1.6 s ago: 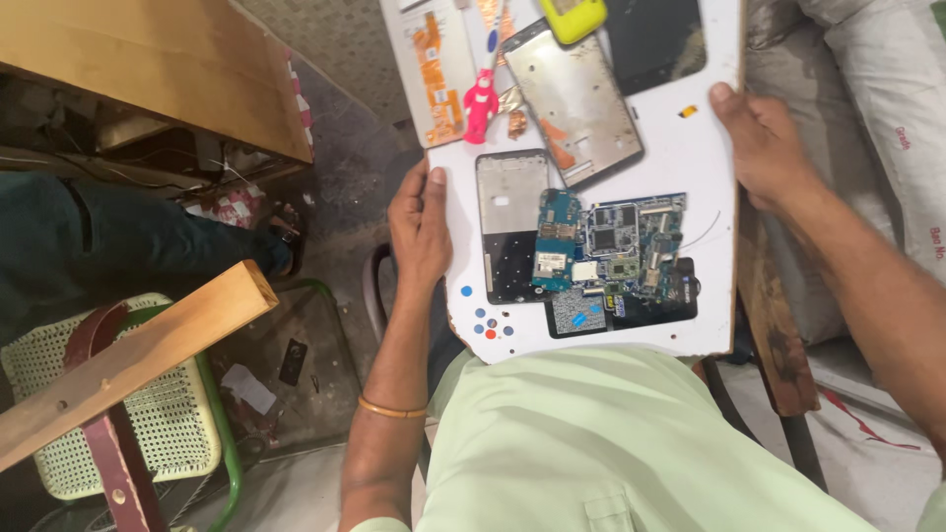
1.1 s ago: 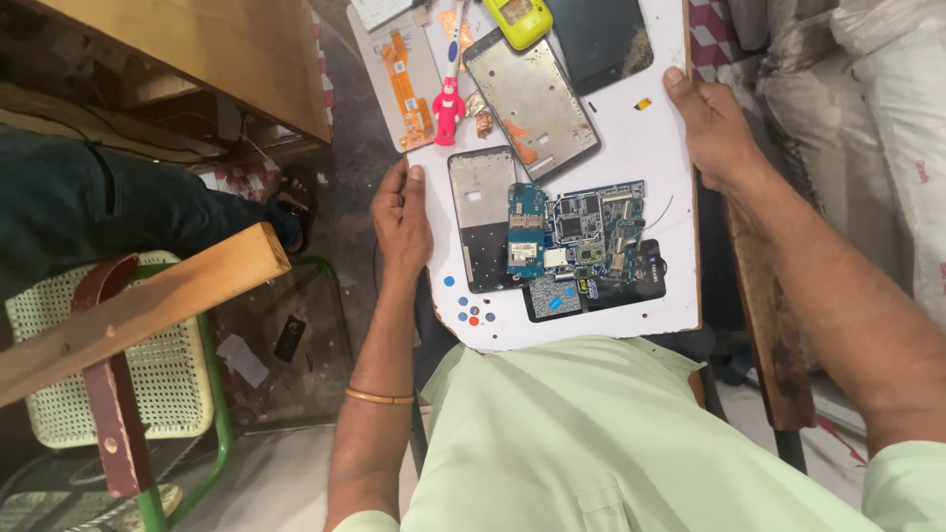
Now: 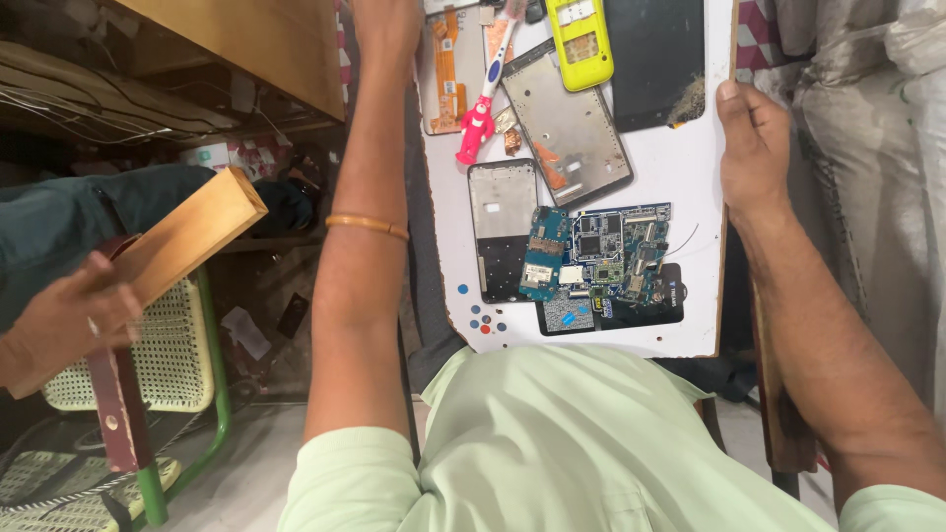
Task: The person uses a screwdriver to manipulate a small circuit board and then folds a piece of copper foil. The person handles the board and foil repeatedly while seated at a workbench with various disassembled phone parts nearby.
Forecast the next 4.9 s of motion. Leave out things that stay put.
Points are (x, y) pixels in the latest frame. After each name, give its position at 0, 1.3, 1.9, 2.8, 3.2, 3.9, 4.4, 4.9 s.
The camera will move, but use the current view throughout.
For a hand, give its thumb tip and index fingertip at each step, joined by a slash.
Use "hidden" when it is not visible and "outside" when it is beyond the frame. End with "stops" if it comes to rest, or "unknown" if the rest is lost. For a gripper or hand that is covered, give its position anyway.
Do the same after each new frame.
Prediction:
white work board: (573, 155) (569, 129) (579, 144) (577, 154) (564, 159) (548, 189) stops
orange precision screwdriver: hidden hidden hidden hidden hidden (743, 132) (735, 96) (716, 106)
left hand: outside (395, 132)/(428, 121) (429, 202)/(467, 187) (438, 204)/(468, 194) (441, 203)/(452, 184) (482, 254)/(469, 233) (500, 257)/(482, 236) (505, 152)/(484, 144)
right hand: (729, 90)/(703, 115) (735, 81)/(711, 93) (718, 69)/(702, 75) (713, 66)/(702, 66) (715, 75)/(708, 72) (721, 126)/(712, 114) (707, 133)/(700, 118) (689, 144)/(688, 130)

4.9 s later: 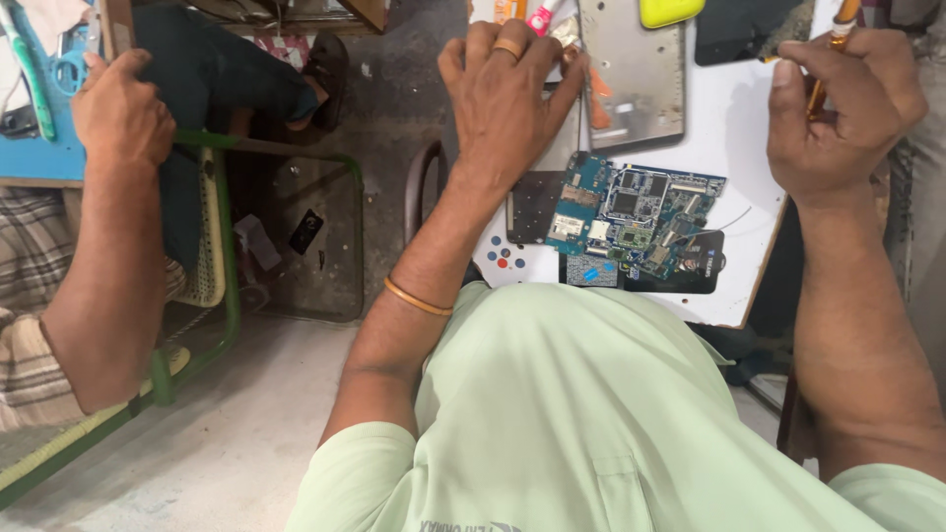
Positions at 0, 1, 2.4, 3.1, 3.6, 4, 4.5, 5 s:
orange precision screwdriver: (838, 37) (690, 106) (665, 98) (655, 106) (652, 116) (649, 121) (643, 147) (646, 119)
crumpled copper foil: (569, 62) (643, 151) (645, 142) (641, 142) (645, 155) (629, 162) (637, 190) (637, 165)
left hand: (579, 62)/(556, 50) (622, 157)/(638, 141) (634, 160)/(647, 121) (631, 167)/(638, 132) (631, 183)/(641, 145) (621, 182)/(633, 149) (627, 200)/(630, 180) (614, 169)/(618, 143)
right hand: (791, 82)/(794, 64) (644, 157)/(655, 132) (669, 134)/(651, 137) (649, 156)/(637, 142) (660, 153)/(640, 156) (634, 176)/(629, 158) (649, 185)/(638, 182) (666, 151)/(643, 161)

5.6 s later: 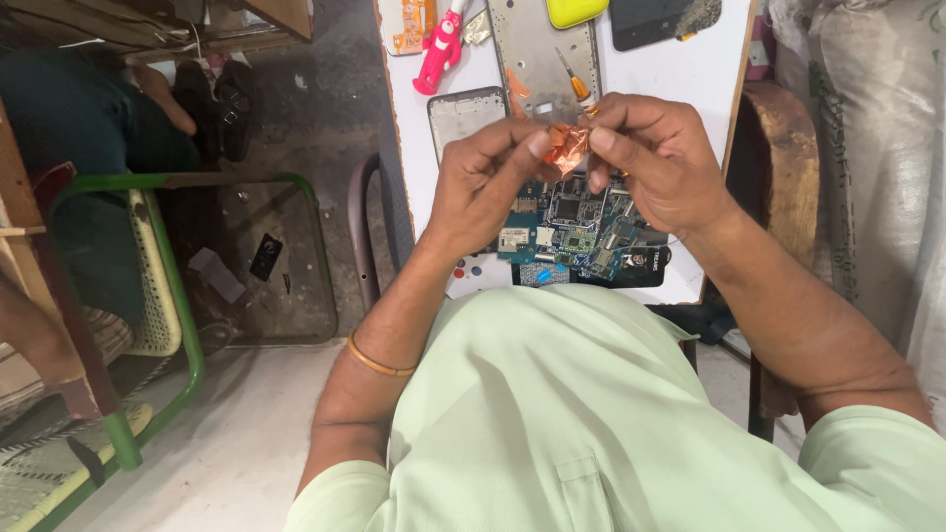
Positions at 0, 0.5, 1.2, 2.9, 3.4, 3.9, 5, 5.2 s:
orange precision screwdriver: (587, 102) (590, 101) (583, 127) hidden outside outside (589, 94) (608, 76)
crumpled copper foil: (566, 148) (562, 140) (570, 147) hidden hidden hidden (559, 149) (557, 131)
pink and white toothbrush: (446, 33) (446, 33) (446, 33) (492, 5) hidden hidden hidden hidden
large metal phone frame: (545, 56) (545, 56) (545, 56) (545, 56) (594, 17) (587, 25) (586, 77) (586, 77)
left hand: (541, 142)/(560, 136) (541, 135)/(548, 134) (541, 147)/(557, 139) (517, 62)/(513, 56) unknown
right hand: (600, 135)/(583, 144) (607, 140)/(587, 140) (570, 173)/(585, 169) unknown

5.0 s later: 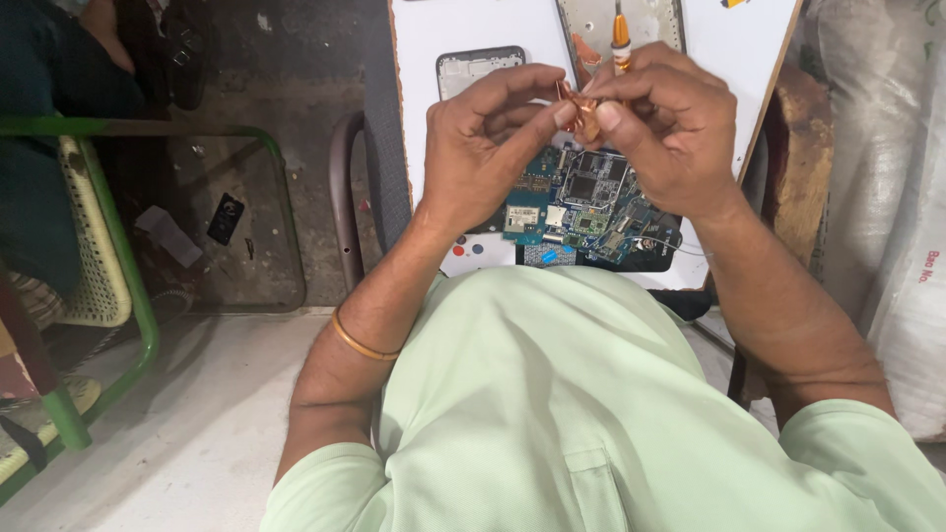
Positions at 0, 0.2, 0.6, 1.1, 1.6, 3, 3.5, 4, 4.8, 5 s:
orange precision screwdriver: (621, 52) (643, 32) (641, 30) (641, 26) (639, 57) (655, 58) (645, 58) (669, 73) (660, 68) (681, 68)
crumpled copper foil: (581, 114) (580, 92) (570, 85) (511, 83) (589, 100) (597, 95) (599, 105) (603, 122) (593, 82) (581, 64)
large metal phone frame: (624, 27) (624, 27) (624, 27) (638, 30) (668, 30) stops
left hand: (563, 111)/(560, 69) (542, 100)/(550, 65) (533, 101)/(523, 73) (486, 90)/(475, 76) (575, 104)/(572, 70) (574, 115)/(572, 105) (554, 98)/(549, 93) (579, 140)/(587, 137) (588, 122)/(602, 108) (574, 100)/(586, 88)
right hand: (606, 102)/(594, 101) (621, 82)/(612, 82) (615, 76)/(603, 69) (597, 100)/(621, 54) (599, 104)/(615, 79) (621, 93)/(635, 91) (615, 101)/(626, 99) (609, 106)/(633, 91) (611, 101)/(629, 76) (607, 117)/(637, 86)

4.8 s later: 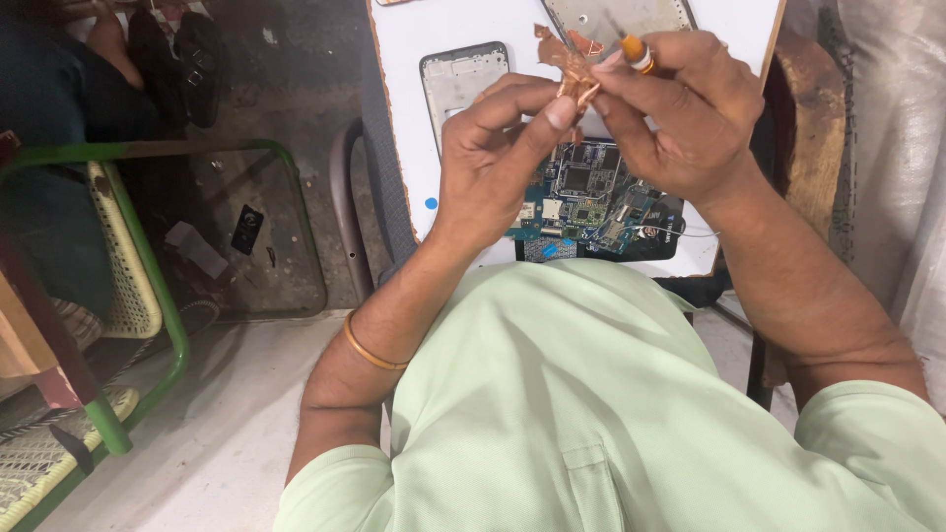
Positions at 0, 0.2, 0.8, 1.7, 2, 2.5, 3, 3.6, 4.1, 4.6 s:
orange precision screwdriver: (639, 55) (660, 53) (643, 50) (633, 30) (624, 33) (645, 17) (640, 24) (635, 31) (647, 27) (650, 18)
crumpled copper foil: (571, 74) (557, 56) (561, 43) (586, 112) (585, 88) (579, 100) (539, 102) (559, 122) (565, 109) (515, 104)
left hand: (567, 115)/(582, 99) (552, 94)/(565, 80) (547, 90)/(551, 82) (578, 123)/(575, 114) (566, 105)/(569, 91) (548, 134)/(552, 136) (509, 141)/(512, 142) (522, 147)/(525, 139) (558, 148)/(556, 88) (526, 123)/(531, 106)
right hand: (592, 91)/(607, 65) (587, 108)/(616, 75) (611, 93)/(623, 86) (613, 80)/(618, 80) (605, 76)/(626, 96) (640, 58)/(627, 67) (727, 34)/(742, 55) (595, 94)/(597, 75) (609, 76)/(620, 83) (633, 41)/(631, 64)

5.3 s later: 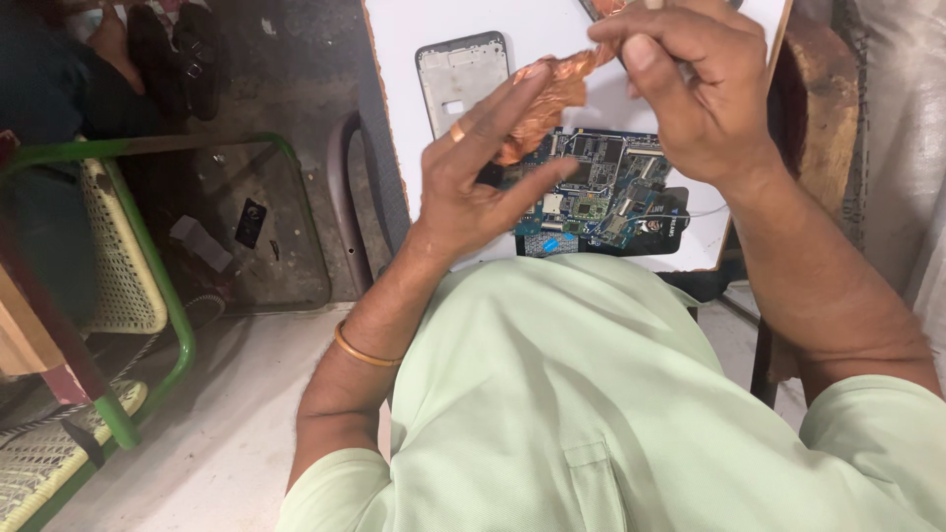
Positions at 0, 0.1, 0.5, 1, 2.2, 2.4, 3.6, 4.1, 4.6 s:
orange precision screwdriver: (638, 15) (636, 16) (608, 25) (590, 104) (639, 29) (646, 55) (677, 47) (606, 46) (619, 31)
crumpled copper foil: (550, 98) (556, 110) (568, 139) (575, 80) (576, 69) (573, 71) (571, 131) (552, 96) (551, 68)
left hand: (569, 168)/(539, 79) (580, 178)/(553, 84) (558, 122)/(558, 109) (542, 87)/(536, 82) (556, 112)/(552, 67) (566, 157)/(562, 85) (567, 227)/(551, 153) (517, 108)/(507, 56) (492, 133)/(441, 44)
right hand: (633, 53)/(611, 40) (611, 71)/(598, 57) (592, 85)/(596, 95) (564, 156)/(560, 123) (599, 105)/(600, 82) (605, 89)/(599, 95) (661, 60)/(646, 29) (596, 87)/(599, 97) (620, 65)/(620, 87)

